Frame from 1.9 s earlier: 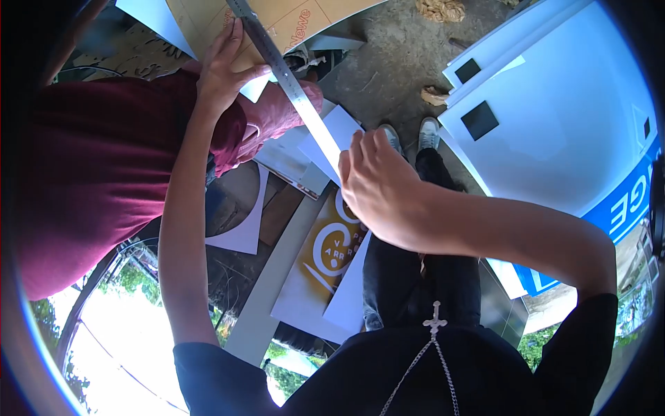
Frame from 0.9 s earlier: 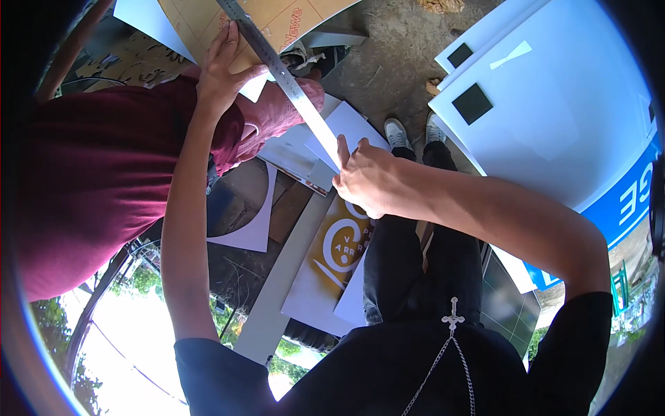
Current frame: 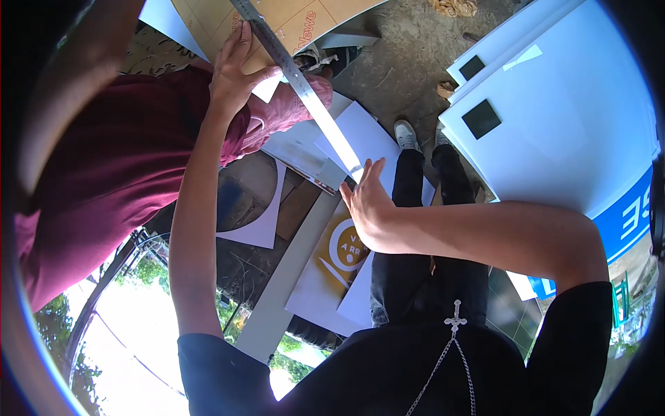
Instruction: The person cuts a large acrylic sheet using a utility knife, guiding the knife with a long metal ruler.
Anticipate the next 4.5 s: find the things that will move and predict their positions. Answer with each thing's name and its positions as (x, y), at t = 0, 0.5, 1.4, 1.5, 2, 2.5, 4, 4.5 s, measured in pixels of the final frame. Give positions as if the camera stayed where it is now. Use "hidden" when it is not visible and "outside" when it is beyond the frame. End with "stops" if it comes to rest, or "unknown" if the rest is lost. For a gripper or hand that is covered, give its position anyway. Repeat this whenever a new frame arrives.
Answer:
long metal ruler: (302, 88) (301, 86) (299, 83) (299, 84) (299, 83) hidden (290, 68) hidden

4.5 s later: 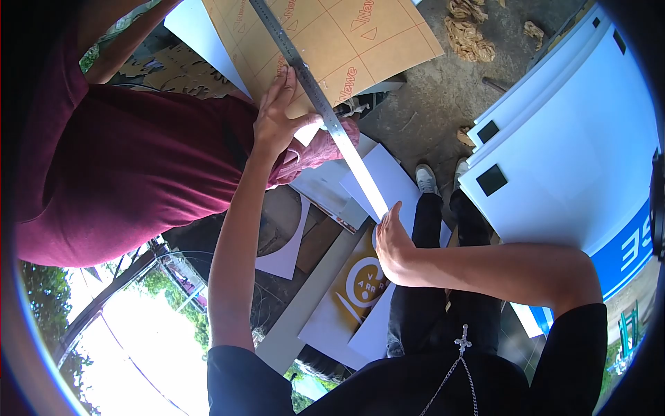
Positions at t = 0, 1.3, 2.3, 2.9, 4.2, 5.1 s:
long metal ruler: hidden (326, 113) (350, 156) (326, 116) (332, 125) (332, 125)

